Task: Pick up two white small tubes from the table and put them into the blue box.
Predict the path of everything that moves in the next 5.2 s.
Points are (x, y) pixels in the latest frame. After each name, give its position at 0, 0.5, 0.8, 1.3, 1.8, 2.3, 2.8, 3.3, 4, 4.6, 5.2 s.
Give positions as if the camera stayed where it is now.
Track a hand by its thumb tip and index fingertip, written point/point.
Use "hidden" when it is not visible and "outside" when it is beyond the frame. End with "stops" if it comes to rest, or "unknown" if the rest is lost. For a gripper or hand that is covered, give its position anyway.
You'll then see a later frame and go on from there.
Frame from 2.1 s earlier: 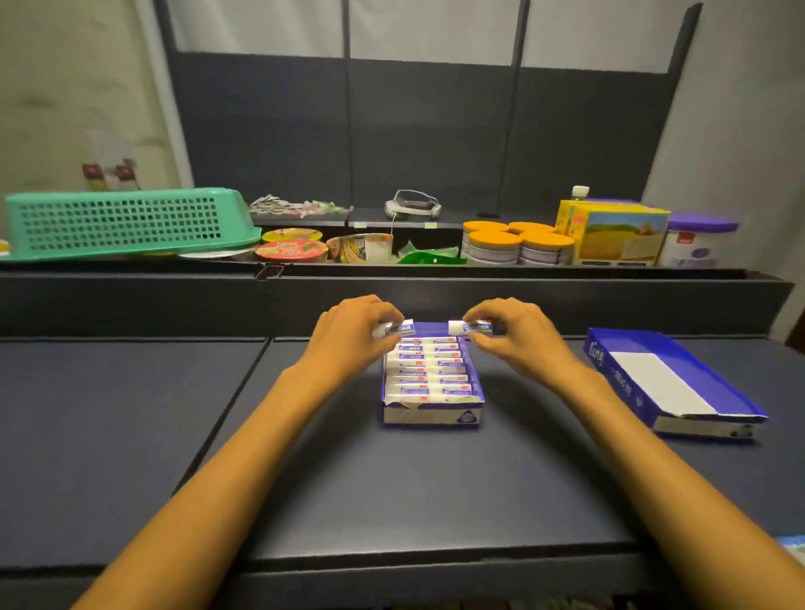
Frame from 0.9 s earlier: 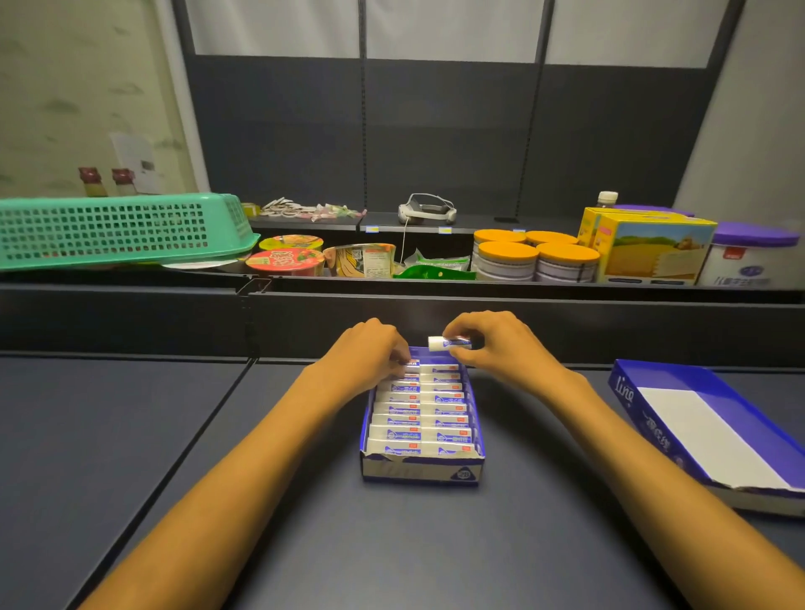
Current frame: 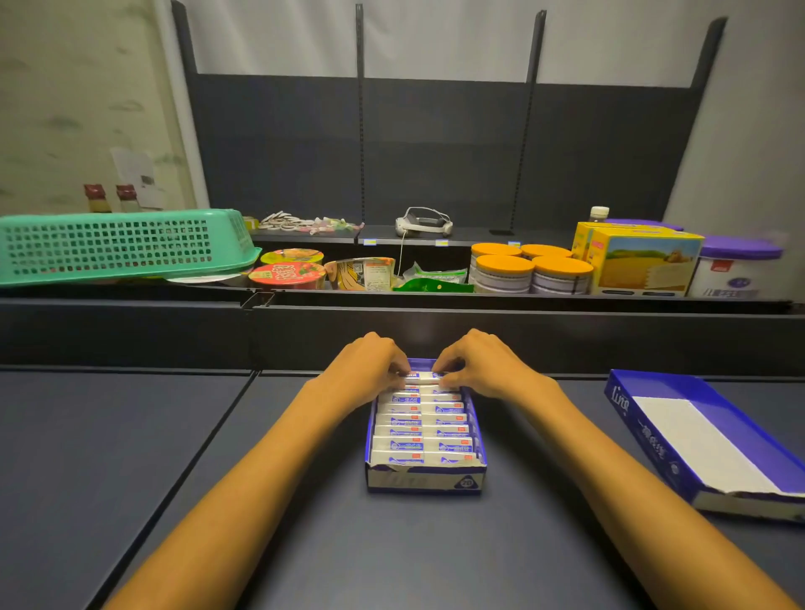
small white tube with blue label: (436, 376) (426, 388) (418, 398) hidden hidden hidden hidden hidden hidden hidden hidden
left hand: (405, 379)/(410, 367) (328, 371)/(319, 326) (145, 425)/(138, 368) outside outside outside outside outside outside outside outside
right hand: (437, 382)/(434, 368) (391, 361)/(387, 326) (231, 411)/(230, 360) outside outside outside outside outside outside outside outside

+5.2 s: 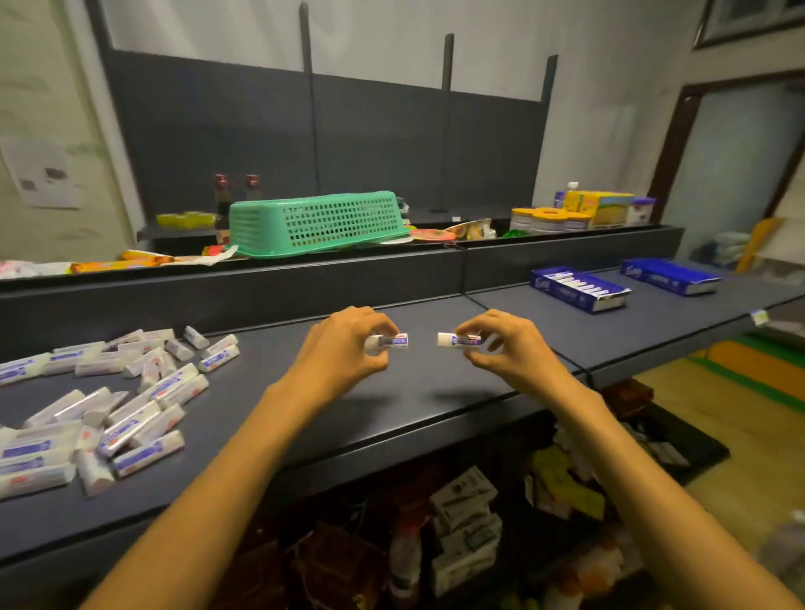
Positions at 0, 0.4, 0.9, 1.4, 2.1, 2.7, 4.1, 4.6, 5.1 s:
small white tube with blue label: (387, 341) (590, 328) (629, 302) (581, 272) (554, 274) (549, 277) (558, 271) stops
small white tube with blue label: (459, 340) (674, 337) (688, 307) (631, 264) (588, 256) (588, 257) (587, 264) (602, 265) (619, 266)
left hand: (381, 355)/(394, 337) (598, 339)/(599, 317) (636, 309)/(633, 292) (589, 277)/(585, 264) (564, 274)/(557, 268) (557, 279)/(548, 275) (566, 270)/(552, 259) (547, 284)/(524, 265) (515, 341)/(481, 320)
right hand: (465, 357)/(456, 336) (677, 351)/(667, 330) (688, 317)/(678, 301) (628, 272)/(619, 261) (578, 265)/(570, 257) (577, 266)/(568, 258) (572, 276)/(562, 272) (571, 273)/(554, 254) (534, 321)/(510, 300)

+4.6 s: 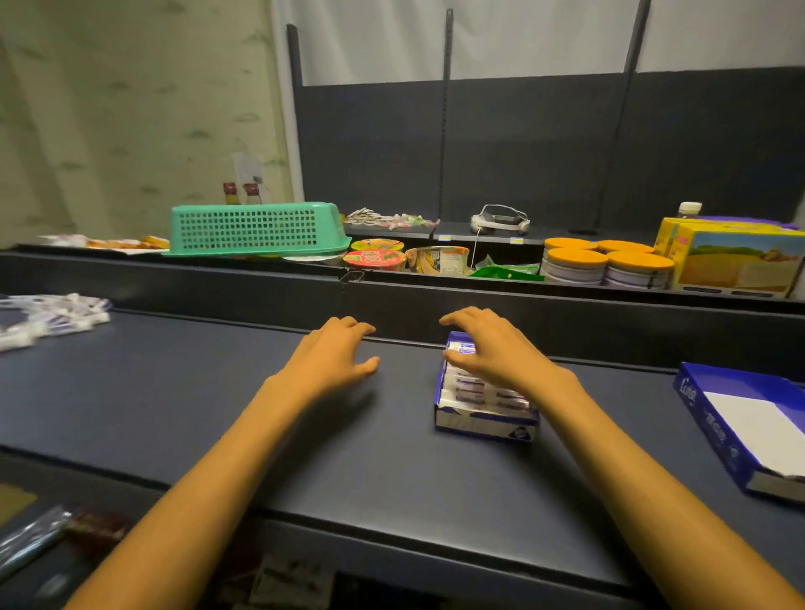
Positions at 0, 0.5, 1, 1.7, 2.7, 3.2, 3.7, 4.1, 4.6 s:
small white tube with blue label: (485, 354) (466, 365) hidden hidden hidden hidden hidden hidden hidden
small white tube with blue label: hidden hidden hidden hidden (19, 338) (13, 328) (3, 320) outside outside
small white tube with blue label: hidden (70, 329) (70, 329) (70, 329) (70, 329) (70, 329) (68, 330) (69, 327) (47, 308)
left hand: (381, 357)/(375, 320) (150, 411)/(153, 369) outside outside (1, 343)/(42, 327) outside/(16, 337) outside/(13, 313) outside outside
right hand: (442, 352)/(437, 315) (240, 398)/(243, 358) outside/(16, 378) (0, 341)/(18, 314) (43, 322)/(65, 302) (55, 326)/(68, 312) (64, 329)/(75, 320) (64, 330)/(74, 323) (40, 315)/(41, 305)

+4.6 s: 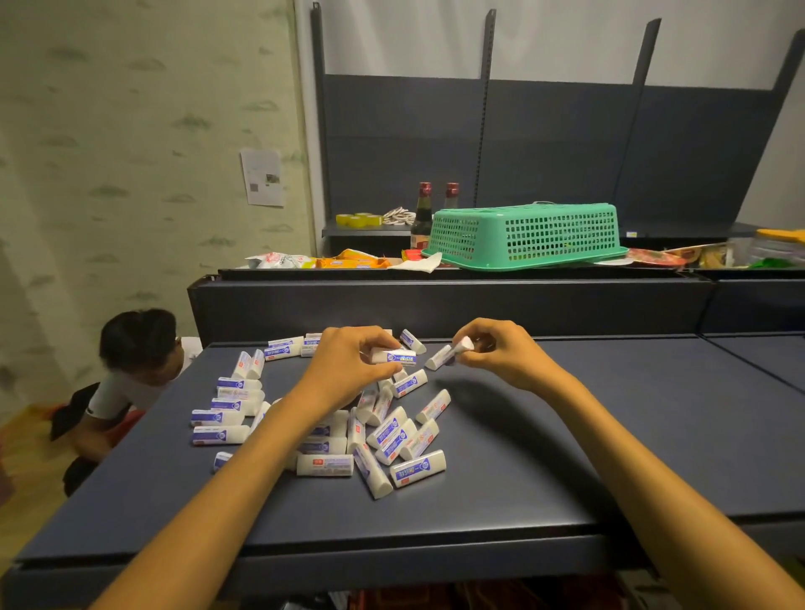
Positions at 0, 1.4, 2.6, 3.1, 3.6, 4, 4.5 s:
small white tube with blue label: (394, 357) outside outside outside outside stops
small white tube with blue label: (465, 346) outside outside outside outside outside outside
left hand: (400, 366)/(402, 346) outside outside outside outside stops
right hand: (457, 356)/(453, 344) outside outside outside outside outside outside

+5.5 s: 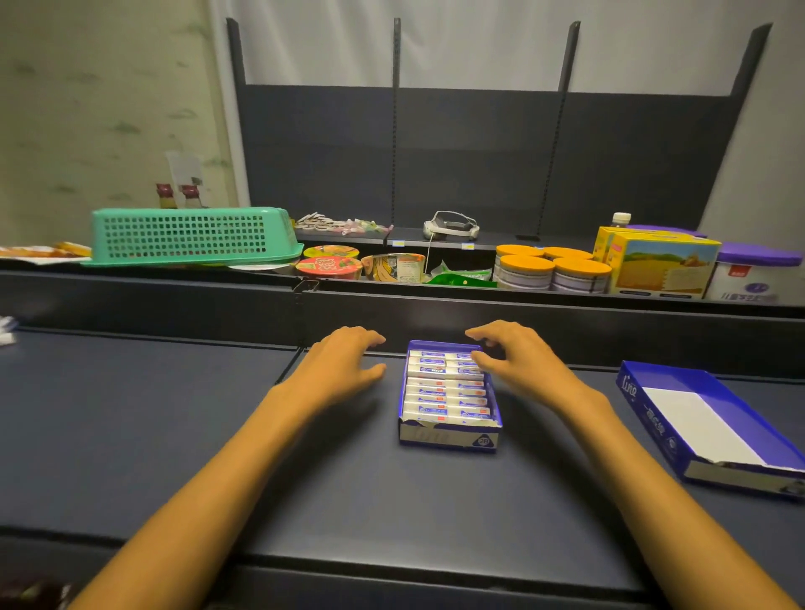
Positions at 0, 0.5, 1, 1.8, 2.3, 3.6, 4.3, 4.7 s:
left hand: (386, 364)/(383, 332) (241, 398)/(242, 349) outside outside outside outside outside outside
right hand: (470, 356)/(466, 328) (311, 382)/(311, 340) outside outside outside outside outside outside

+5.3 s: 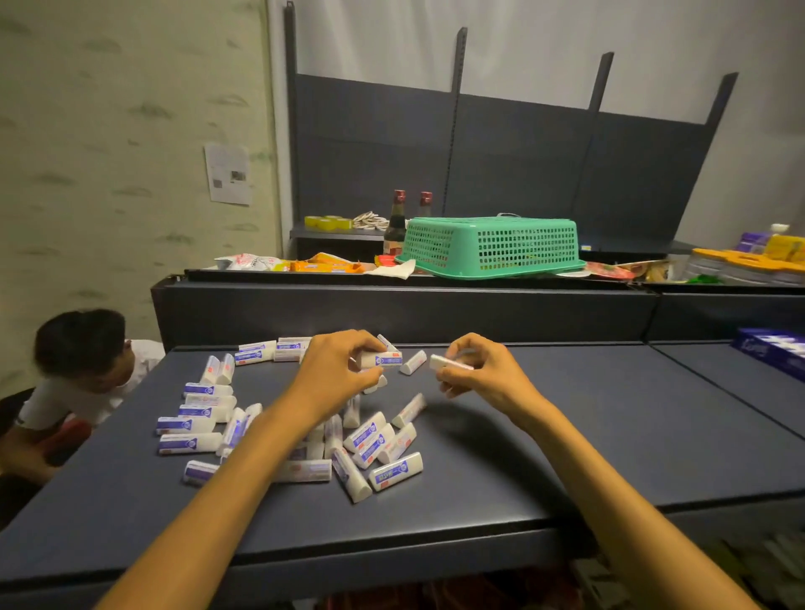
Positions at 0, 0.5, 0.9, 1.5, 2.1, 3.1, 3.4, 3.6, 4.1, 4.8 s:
small white tube with blue label: (381, 360) (565, 383) outside outside outside (799, 346) (794, 349) stops
small white tube with blue label: (452, 365) (652, 414) outside outside outside outside outside outside outside outside
left hand: (376, 372)/(385, 354) (558, 395)/(569, 379) outside outside outside outside/(798, 342) (802, 351)/(788, 342) (800, 351)/(785, 343) stops
right hand: (437, 372)/(445, 360) (636, 425)/(625, 401) outside outside outside outside outside outside outside/(797, 346) outside/(800, 346)

